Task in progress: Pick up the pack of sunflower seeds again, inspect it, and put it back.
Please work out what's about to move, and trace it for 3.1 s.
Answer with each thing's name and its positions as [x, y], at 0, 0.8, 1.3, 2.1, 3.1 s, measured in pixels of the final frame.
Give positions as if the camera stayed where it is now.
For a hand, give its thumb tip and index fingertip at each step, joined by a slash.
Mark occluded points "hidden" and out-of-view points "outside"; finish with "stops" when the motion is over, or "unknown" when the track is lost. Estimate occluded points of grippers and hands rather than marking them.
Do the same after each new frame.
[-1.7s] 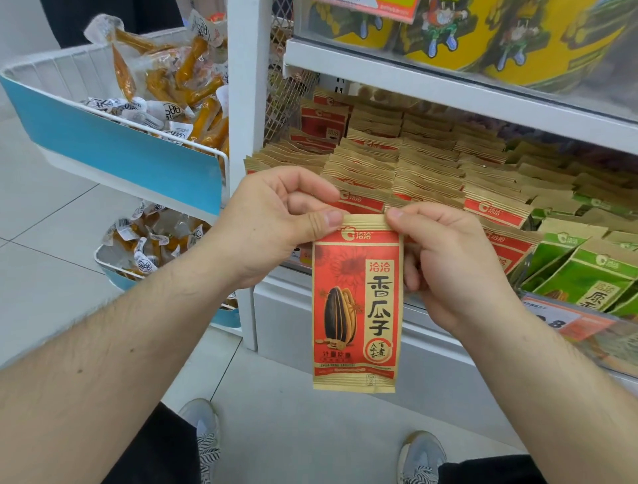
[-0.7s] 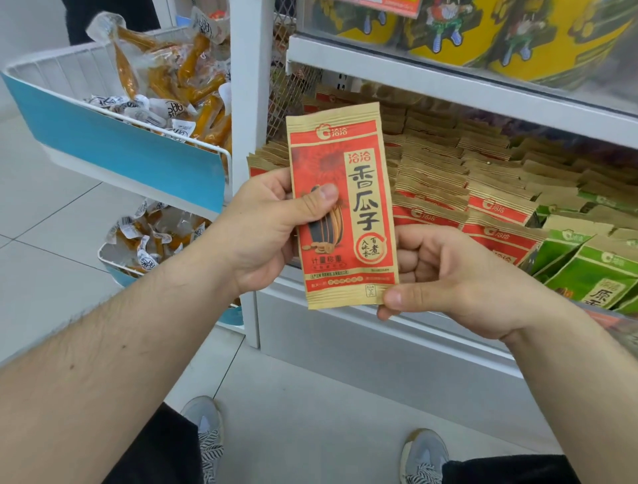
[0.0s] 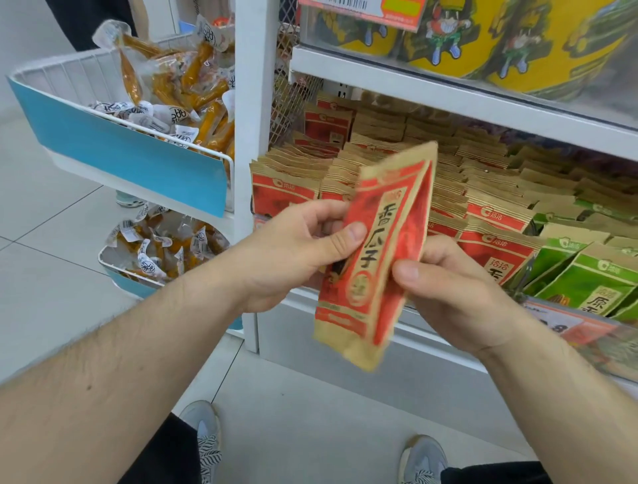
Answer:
red and tan sunflower seed pack: [377, 254] [362, 293] [360, 233] [365, 214] [367, 251]
left hand: [367, 232]/[373, 222] [364, 264]/[377, 244] [357, 234]/[357, 212] [360, 243]/[381, 221] [366, 279]/[370, 234]
right hand: [382, 264]/[351, 286] [399, 217]/[379, 242] [390, 245]/[370, 253] [348, 256]/[342, 264] [387, 229]/[387, 234]

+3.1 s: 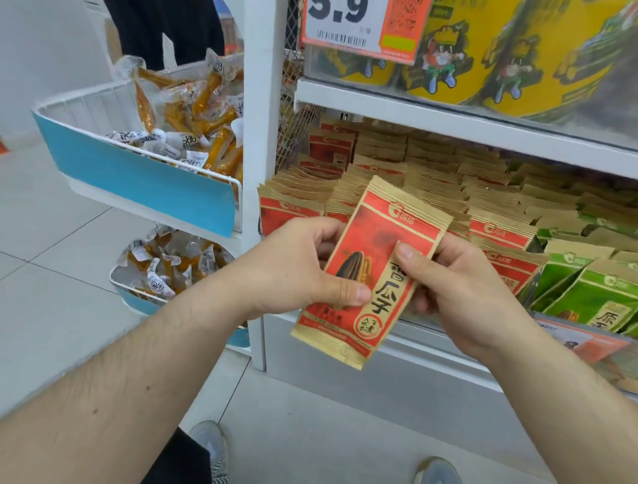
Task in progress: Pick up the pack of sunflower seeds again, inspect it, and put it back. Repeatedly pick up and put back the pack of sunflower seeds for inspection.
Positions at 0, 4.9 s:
red and tan sunflower seed pack: [372, 271] [316, 147]
left hand: [372, 300]/[375, 254] [233, 214]/[251, 211]
right hand: [391, 249]/[392, 254] [323, 175]/[325, 158]

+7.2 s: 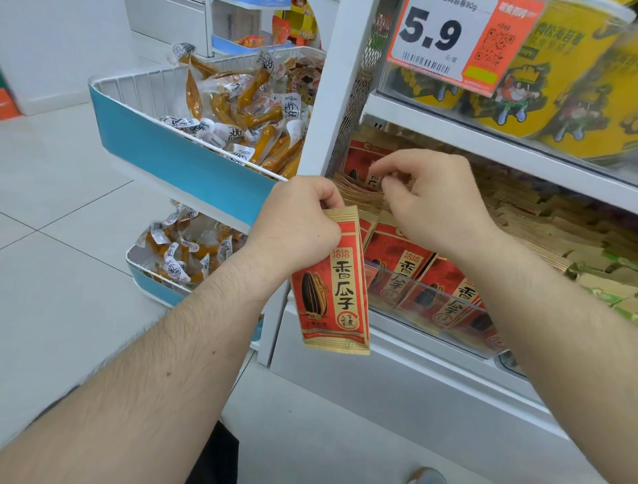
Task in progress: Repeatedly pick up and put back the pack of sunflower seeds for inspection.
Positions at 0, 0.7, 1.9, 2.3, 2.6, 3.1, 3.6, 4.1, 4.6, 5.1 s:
red and tan sunflower seed pack: [333, 281] [395, 323] [401, 250] [400, 247] [419, 282] [423, 276] [415, 321] [416, 315] [407, 274] [438, 248]
left hand: [328, 222]/[345, 221] [423, 260]/[417, 260] [392, 225]/[393, 214] [387, 223]/[392, 213] [410, 249]/[411, 236] [457, 263]/[442, 251] [426, 272]/[426, 273] [426, 289]/[427, 284] [401, 243]/[409, 240] [434, 263]/[394, 235]
right hand: [390, 170]/[369, 161] [422, 247]/[423, 269] [431, 334]/[406, 297] [429, 343]/[398, 291] [444, 317]/[410, 279] [393, 312]/[402, 257] [446, 263]/[443, 286] [458, 249]/[452, 278] [439, 293]/[415, 300] [425, 295]/[388, 291]

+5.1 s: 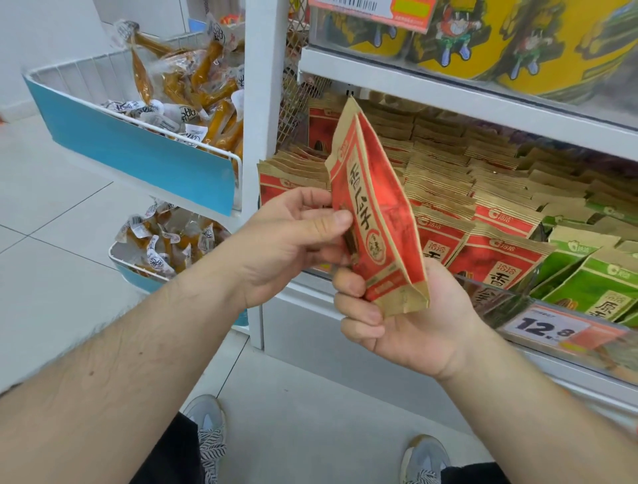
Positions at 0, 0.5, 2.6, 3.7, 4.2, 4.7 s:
red and tan sunflower seed pack: [377, 210] [362, 246] [326, 123] hidden hidden [315, 122]
red and tan sunflower seed pack: hidden hidden hidden [171, 174] [229, 230] [232, 234]
left hand: [364, 224]/[343, 202] [356, 245]/[349, 210] [334, 158]/[325, 172] [94, 79]/[114, 64] [218, 143]/[230, 151] [225, 149]/[241, 155]
right hand: [360, 260]/[328, 261] [386, 230]/[370, 250] [349, 115]/[345, 109] unknown

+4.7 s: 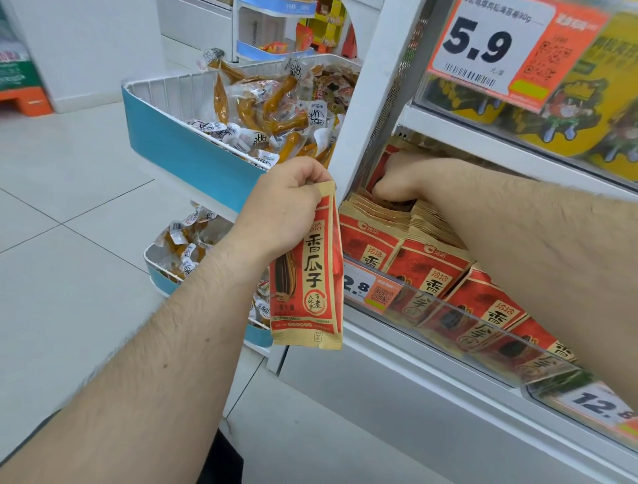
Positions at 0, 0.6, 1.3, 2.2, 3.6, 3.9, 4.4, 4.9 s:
red and tan sunflower seed pack: [384, 165] [403, 181] stops
red and tan sunflower seed pack: [308, 267] [357, 300] [419, 346] [424, 292] [413, 310] [431, 340] [433, 330] [429, 299]
left hand: [314, 185]/[334, 194] [379, 225]/[392, 207] [420, 270]/[423, 250] [416, 253]/[417, 245] [411, 295]/[423, 286] [434, 277]/[438, 289] [428, 314]/[440, 307] [408, 293]/[426, 272]
right hand: [376, 186]/[373, 189] [413, 188]/[398, 192] [457, 268]/[459, 296] [450, 325]/[427, 330] [427, 307]/[460, 298] [462, 279]/[470, 317] [481, 262]/[465, 290] [464, 304]/[446, 327]

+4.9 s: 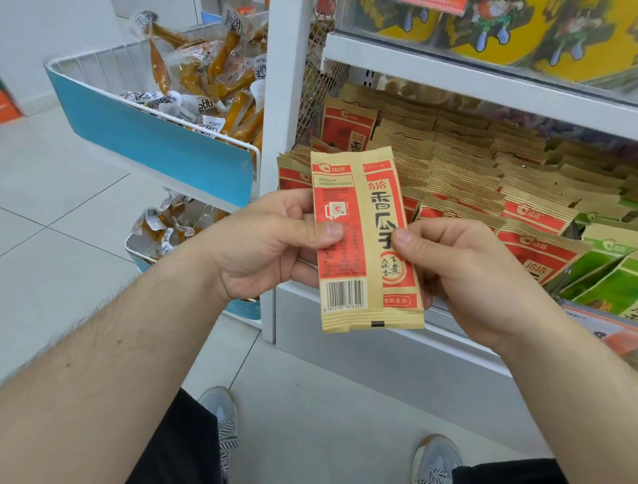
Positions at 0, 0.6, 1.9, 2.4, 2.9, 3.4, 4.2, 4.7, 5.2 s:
red and tan sunflower seed pack: [366, 239] [393, 209] [432, 181] [467, 52] [348, 110] [351, 105] [343, 131] [331, 124] [333, 126]
red and tan sunflower seed pack: hidden hidden hidden hidden hidden [345, 141] hidden hidden [253, 245]
left hand: [341, 236]/[366, 214] [317, 151]/[363, 204] [344, 128]/[337, 156] [369, 149]/[338, 170] unknown
right hand: [395, 239]/[387, 267] [373, 240]/[351, 242] [493, 183]/[471, 181] [510, 60]/[492, 54] [380, 112]/[374, 92] [379, 122]/[373, 109] [344, 119]/[357, 114] [329, 131]/[343, 119] [336, 143]/[346, 113]

